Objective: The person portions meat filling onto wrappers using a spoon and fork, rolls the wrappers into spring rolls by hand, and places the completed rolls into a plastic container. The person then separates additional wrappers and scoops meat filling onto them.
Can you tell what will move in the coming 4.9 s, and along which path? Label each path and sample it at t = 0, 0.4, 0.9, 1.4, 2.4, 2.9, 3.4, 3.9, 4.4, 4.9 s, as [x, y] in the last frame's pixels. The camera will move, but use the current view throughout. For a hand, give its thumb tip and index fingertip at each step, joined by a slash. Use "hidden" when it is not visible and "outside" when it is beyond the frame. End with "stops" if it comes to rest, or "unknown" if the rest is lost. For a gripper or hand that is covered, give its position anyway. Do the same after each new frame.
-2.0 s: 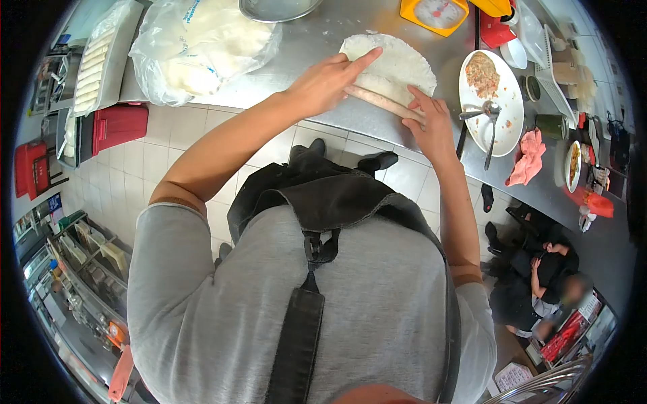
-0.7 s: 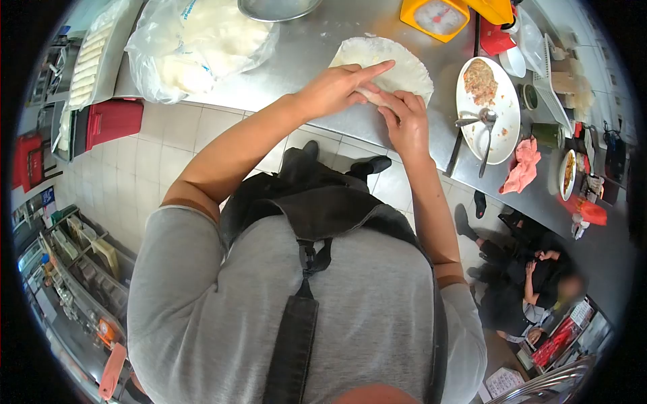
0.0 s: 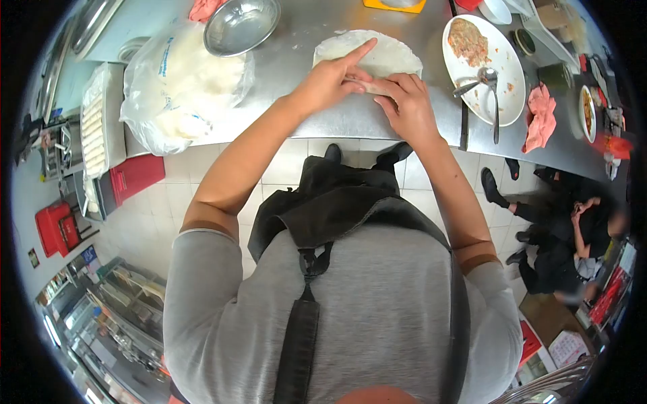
spring roll with meat filling: [368, 84] [369, 79] [372, 70] [368, 62] [369, 47] [373, 36] [372, 40] [373, 87] [370, 49] [369, 32]
left hand: [362, 90]/[377, 44] [365, 87]/[384, 42] [362, 74]/[374, 27] [346, 65]/[353, 19] [355, 48]/[357, 8] [362, 35]/outside [358, 46]/[370, 2] [349, 98]/[362, 46] [261, 101]/[247, 65] [220, 124]/[206, 93]
right hand: [382, 95]/[376, 81] [385, 86]/[380, 74] [383, 81]/[377, 65] [385, 73]/[379, 59] [378, 53]/[374, 47] [380, 43]/[378, 28] [378, 48]/[372, 34] [359, 110]/[366, 74] [346, 32]/[360, 5] [341, 35]/[349, 1]

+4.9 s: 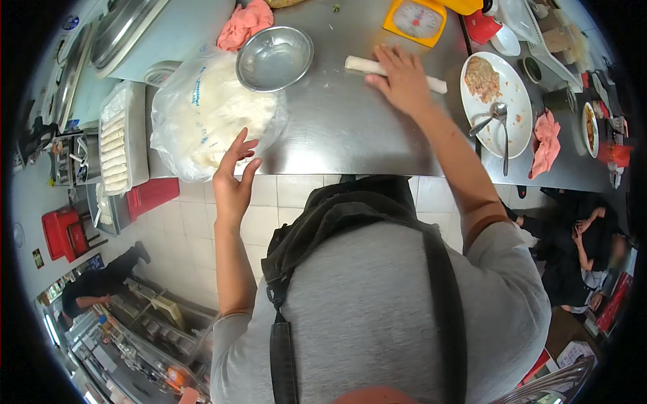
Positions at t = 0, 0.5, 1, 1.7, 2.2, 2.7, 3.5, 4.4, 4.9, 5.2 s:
spring roll with meat filling: [395, 74] [391, 63] [353, 106] [98, 137] [108, 116] stops
clear plastic bag of wrappers: [215, 114] [215, 114] [215, 114] [215, 114] [215, 114] [215, 114] [208, 115] [225, 104] [227, 110] [227, 110]
left hand: [259, 160]/[246, 130] [254, 168]/[240, 139] [322, 110]/[341, 86] [91, 150]/[87, 129] [102, 128]/[102, 111] [102, 124]/[103, 106] [95, 160]/[93, 151] [196, 152]/[195, 134] [195, 155]/[193, 142] [196, 144]/[189, 144]
right hand: [370, 76]/[378, 43] [395, 73]/[387, 50] [361, 130]/[340, 81] [119, 131]/[105, 121] [121, 110]/[113, 101] [124, 106]/[113, 101] [172, 159]/[162, 154] [209, 157]/[212, 144] [216, 143]/[220, 139] [217, 138]/[223, 137]

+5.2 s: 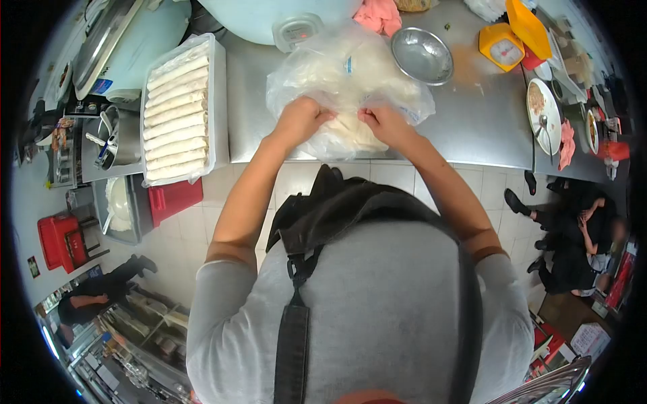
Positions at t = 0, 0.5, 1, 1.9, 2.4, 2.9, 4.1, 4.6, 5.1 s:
round white spring roll wrapper: [349, 129] [350, 119] [431, 66] [517, 141] [524, 120] [482, 108] [487, 120] stops
round white spring roll wrapper: hidden hidden [473, 105] [514, 153] [355, 94] [373, 92] stops
clear plastic bag of wrappers: [346, 93] [343, 85] [335, 104] [376, 85] stops
metal spoon: [540, 126] [540, 126] [540, 126] [540, 126] [540, 126] [540, 126] hidden hidden [543, 24]
metal fork: [549, 139] [549, 139] [549, 139] [549, 139] [549, 139] [549, 139] hidden hidden [565, 56]
left hand: [331, 120]/[315, 120] [333, 121]/[336, 93] [329, 120]/[332, 87] [534, 136]/[515, 123] [330, 107]/[294, 79] [337, 109]/[287, 96] [542, 108]/[539, 104] [568, 97]/[565, 94] [530, 24]/[530, 18]
right hand: [359, 118]/[360, 119] [355, 104]/[356, 101] [511, 43]/[494, 33] [525, 145]/[520, 132] [533, 112]/[536, 88] [512, 119]/[506, 99] [532, 137]/[534, 137] [575, 128]/[575, 126] [570, 75]/[570, 71]

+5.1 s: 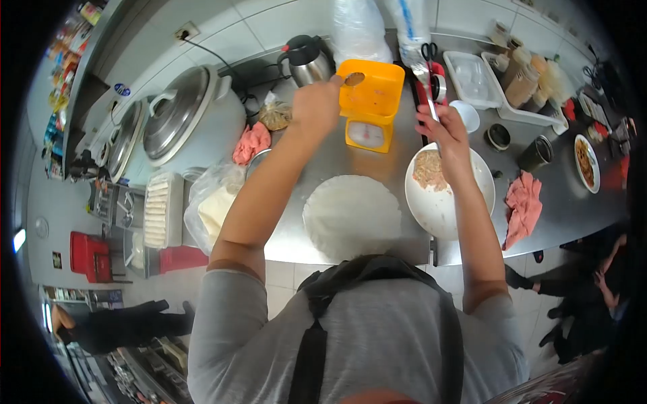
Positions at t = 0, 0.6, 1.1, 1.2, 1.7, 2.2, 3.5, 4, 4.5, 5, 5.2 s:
metal spoon: [346, 81] [374, 86] [343, 70] [341, 73] [342, 72] [339, 82] [347, 81] [354, 97] [356, 93] [421, 167] [419, 174]
metal fork: [428, 93] [402, 77] [406, 79] [397, 84] [389, 87] [388, 87] [391, 85] [398, 86] [478, 120] [456, 186] [450, 193]
left hand: [330, 96]/[338, 84] [349, 88]/[356, 83] [320, 69]/[329, 68] [322, 70]/[329, 67] [320, 66]/[326, 65] [321, 71]/[326, 74] [321, 77]/[334, 74] [327, 93]/[336, 91] [325, 93]/[336, 89] [395, 177]/[411, 169] [392, 190]/[407, 179]
right hand: [429, 119]/[430, 112] [406, 103]/[410, 102] [413, 111]/[414, 104] [407, 115]/[408, 108] [400, 114]/[399, 110] [398, 115]/[400, 109] [400, 113]/[401, 108] [404, 117]/[407, 111] [479, 156]/[481, 150] [472, 210]/[471, 197] [466, 218]/[459, 202]

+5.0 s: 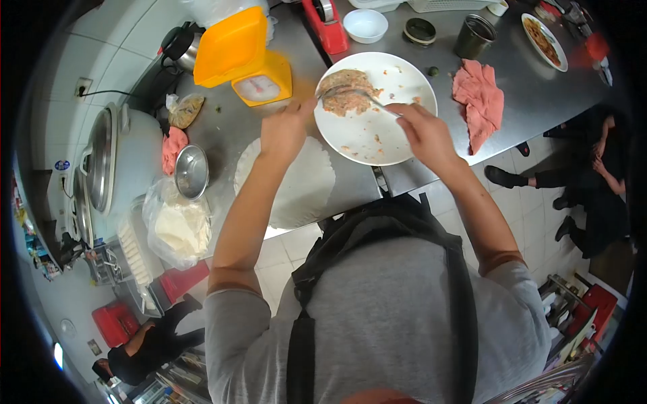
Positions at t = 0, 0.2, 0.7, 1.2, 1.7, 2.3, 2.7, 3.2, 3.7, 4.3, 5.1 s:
metal spoon: [323, 95] [328, 103] [336, 107] [351, 118] [339, 128] [344, 125] [341, 120] [352, 130] [353, 142] [376, 148] [211, 51]
metal fork: [370, 99] [372, 110] [387, 101] [391, 100] [376, 101] [407, 149] [417, 151] [419, 156] [407, 166] [437, 146] [275, 14]
portion of minced meat filling: hidden hidden [358, 112] [362, 120] [362, 135] [374, 147] [377, 150] [376, 150] [374, 151] [398, 147] [235, 32]
left hand: [298, 119]/[312, 102] [304, 133]/[316, 114] [314, 134]/[326, 118] [326, 145]/[341, 127] [310, 157]/[326, 142] [318, 151]/[333, 136] [317, 148]/[331, 133] [327, 156]/[342, 143] [324, 156]/[335, 146] [361, 155]/[366, 151] [200, 67]/[205, 57]
right hand: [402, 119]/[392, 105] [403, 132]/[387, 116] [420, 125]/[405, 109] [422, 121]/[406, 108] [407, 117]/[386, 106] [442, 156]/[431, 150] [450, 159]/[439, 153] [450, 163]/[439, 156] [434, 175]/[423, 168] [471, 159]/[462, 152] [315, 10]/[301, 7]

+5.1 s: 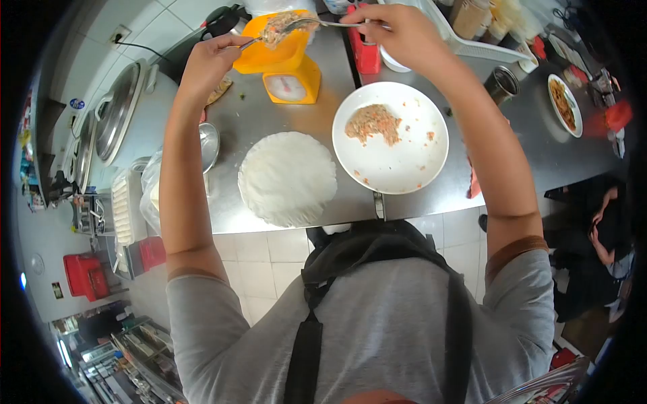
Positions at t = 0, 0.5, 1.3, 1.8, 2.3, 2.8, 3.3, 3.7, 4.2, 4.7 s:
metal spoon: [257, 39] [253, 40] [240, 39] [245, 43] [248, 46] [252, 49] [215, 98] [252, 160] [350, 117] [359, 129]
metal fork: [326, 23] [283, 24] hidden hidden hidden [294, 38] [306, 123] [317, 191] [396, 126] [408, 122]
portion of minced meat filling: [284, 28] [268, 40] [265, 47] [265, 47] [263, 46] [278, 41] [261, 78] [283, 177] stops
portion of minced meat filling: hidden hidden hidden hidden hidden hidden hidden [343, 124] [356, 127] [354, 141]
left hand: [243, 51]/[249, 43] [240, 50]/[248, 44] [214, 49]/[222, 42] [202, 47]/[214, 35] [206, 50]/[214, 40] [235, 58]/[243, 52] [202, 108]/[209, 97] [226, 179]/[235, 168] [320, 128]/[339, 120] [330, 131]/[345, 131]
right hand: [363, 30]/[351, 24] [310, 21]/[300, 20] [303, 22]/[294, 23] [307, 25]/[302, 24] [303, 23]/[299, 25] [317, 37]/[315, 39] [317, 100]/[302, 90] [348, 208]/[336, 196] [420, 142]/[411, 132] [431, 140]/[423, 132]

